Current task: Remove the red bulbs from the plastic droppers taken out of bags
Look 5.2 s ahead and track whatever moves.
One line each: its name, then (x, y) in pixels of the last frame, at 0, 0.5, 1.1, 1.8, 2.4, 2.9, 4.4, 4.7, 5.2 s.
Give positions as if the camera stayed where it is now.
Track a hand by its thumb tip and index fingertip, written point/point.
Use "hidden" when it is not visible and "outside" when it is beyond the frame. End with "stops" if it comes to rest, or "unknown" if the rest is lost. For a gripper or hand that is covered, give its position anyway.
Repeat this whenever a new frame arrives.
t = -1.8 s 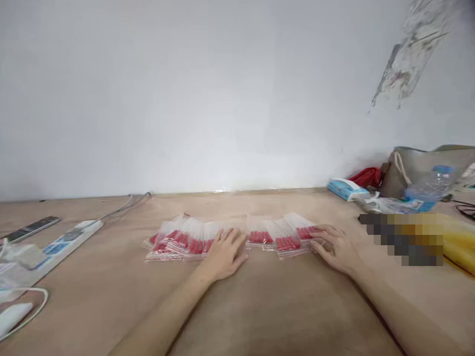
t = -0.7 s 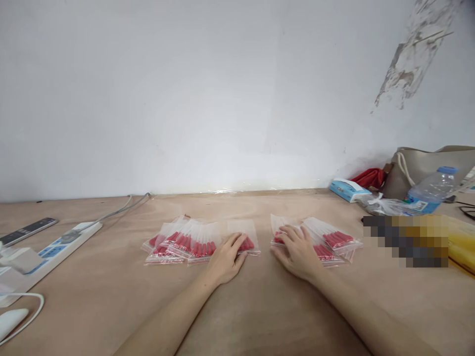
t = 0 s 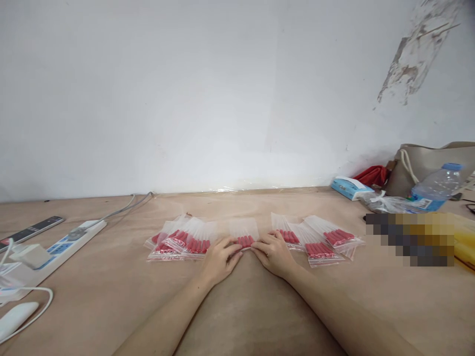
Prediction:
clear zip bag of droppers: (243, 234) (245, 235) (249, 233) (248, 236) (245, 241) (246, 240) (245, 247) stops
left hand: (240, 252)/(244, 247) (242, 247)/(238, 240) (243, 246)/(239, 232) (241, 251)/(241, 234) (238, 243)/(235, 235) (240, 250)/(239, 237) (245, 253)/(245, 242) stops
right hand: (255, 247)/(250, 249) (250, 248)/(248, 252) (248, 246)/(247, 250) (253, 241)/(253, 246) (265, 244)/(258, 248) (264, 241)/(266, 245) (258, 250)/(256, 241) (258, 249)/(256, 242) (264, 243)/(263, 244)

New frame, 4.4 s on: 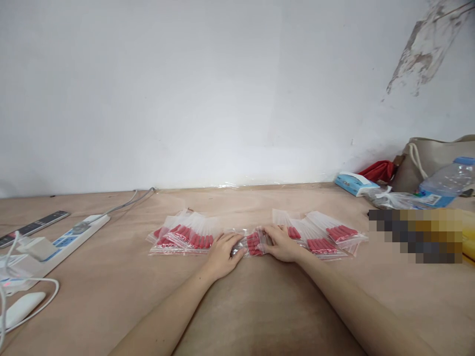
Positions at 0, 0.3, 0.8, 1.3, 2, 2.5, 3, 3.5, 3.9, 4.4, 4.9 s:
clear zip bag of droppers: (246, 242) (245, 242) (246, 243) (245, 242) (238, 243) (238, 243) stops
bunch of red-bulb droppers: (253, 239) (254, 239) (259, 239) (269, 231) (263, 229) stops
bunch of red-bulb droppers: (254, 250) (254, 250) (254, 250) (254, 250) (254, 250) (254, 250) (245, 251) (249, 254) (264, 229) (270, 230) (270, 233)
left hand: (246, 249)/(246, 238) (245, 248)/(245, 238) (246, 249)/(246, 239) (242, 252)/(238, 243) (229, 253)/(224, 243) (242, 248)/(245, 239) (239, 258)/(244, 245) (240, 258)/(243, 244) (237, 257)/(241, 242) stops
right hand: (259, 246)/(257, 237) (259, 245)/(257, 237) (265, 238)/(264, 239) (270, 227)/(271, 227) (266, 236)/(260, 233) (261, 244)/(260, 240) (252, 258)/(249, 252) (255, 259)/(253, 256) (266, 231)/(264, 227) (275, 231)/(264, 223) (275, 244)/(271, 230)

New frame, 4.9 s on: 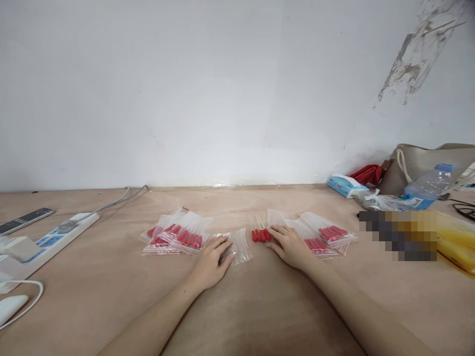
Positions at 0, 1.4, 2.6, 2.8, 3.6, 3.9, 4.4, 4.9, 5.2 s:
clear zip bag of droppers: (233, 246) (241, 252) (295, 216) stops
clear zip bag of droppers: (194, 233) (197, 228) (230, 237) (232, 236) (233, 239) (233, 239) stops
left hand: (232, 255)/(234, 241) (210, 240)/(206, 226) (231, 252)/(235, 243) (234, 252)/(238, 247) (235, 256)/(235, 259) (234, 258)/(234, 259) (235, 252)/(233, 256) (234, 252)/(235, 255) (235, 257)/(235, 261)
right hand: (269, 243)/(266, 230) (264, 233)/(266, 236) (250, 262)/(249, 251) (247, 255)/(245, 254) (245, 252)/(244, 255) (242, 254)/(242, 254) (243, 251)/(243, 258) (241, 253)/(237, 258) (240, 256)/(236, 262)

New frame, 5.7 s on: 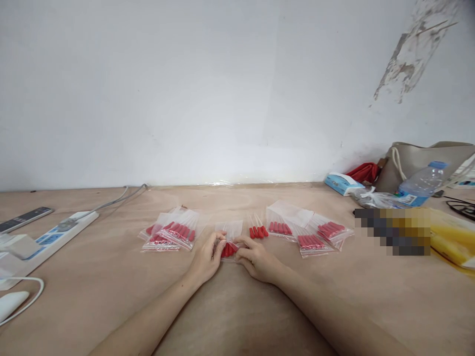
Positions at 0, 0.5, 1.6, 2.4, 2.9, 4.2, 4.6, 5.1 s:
clear zip bag of droppers: (230, 241) (239, 263) (241, 261) (240, 262) (240, 259) (235, 255) stops
bunch of red-bulb droppers: hidden (242, 256) (267, 240) (267, 229) stops
bunch of red-bulb droppers: hidden (243, 267) (243, 267) (243, 267) (243, 267) (241, 260) (245, 259) (247, 257)
left hand: (223, 241)/(226, 240) (232, 267)/(234, 248) (232, 269)/(232, 250) (232, 270)/(231, 250) (231, 263)/(231, 251) (229, 257)/(231, 251) (230, 261)/(235, 244) (231, 262)/(236, 244)
right hand: (241, 259)/(238, 265) (253, 250)/(250, 250) (270, 240)/(268, 237) (270, 229)/(265, 226) (261, 252)/(258, 252) (248, 266)/(242, 261) (252, 267)/(248, 263) (252, 266)/(247, 258)

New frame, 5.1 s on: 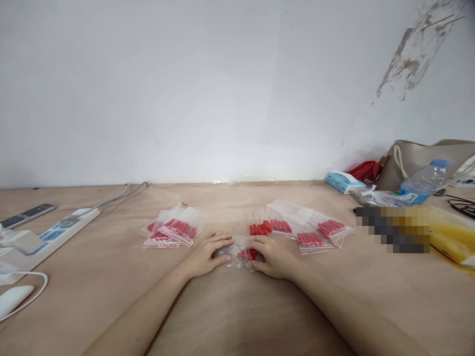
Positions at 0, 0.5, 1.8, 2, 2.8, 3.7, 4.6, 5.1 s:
clear zip bag of droppers: (236, 252) (236, 252) (224, 254) (224, 255) (200, 221) (212, 221) stops
clear zip bag of droppers: (281, 223) (281, 223) (281, 223) (281, 223) (281, 223) (281, 222) (280, 218) (277, 205)
bunch of red-bulb droppers: (247, 254) (252, 253) (288, 211) (279, 207) (261, 222) stops
left hand: (231, 259)/(236, 241) (231, 260)/(236, 239) (224, 244)/(215, 248) (226, 256)/(236, 243) (205, 222)/(204, 215) (220, 230)/(220, 228) (265, 240)/(269, 224) (264, 239)/(261, 214)
right hand: (252, 263)/(247, 254) (257, 262)/(250, 251) (287, 211)/(284, 207) (276, 209)/(276, 202) (251, 229)/(250, 225) (281, 236)/(280, 228) (289, 225)/(276, 221) (288, 205)/(284, 196)

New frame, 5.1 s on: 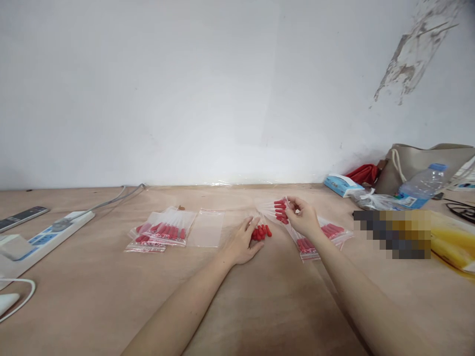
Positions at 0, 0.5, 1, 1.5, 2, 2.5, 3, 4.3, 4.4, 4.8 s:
clear zip bag of droppers: (275, 210) (229, 250) (230, 275) (229, 277) (228, 279) (225, 278) (225, 281) (229, 271) stops
right hand: (287, 209)/(283, 200) (245, 242)/(244, 235) (248, 267)/(250, 252) (240, 263)/(252, 249) (240, 268)/(251, 247) (246, 274)/(235, 271) (248, 272)/(240, 280) (249, 270)/(242, 263) (248, 270)/(242, 263) (242, 266)/(245, 271)

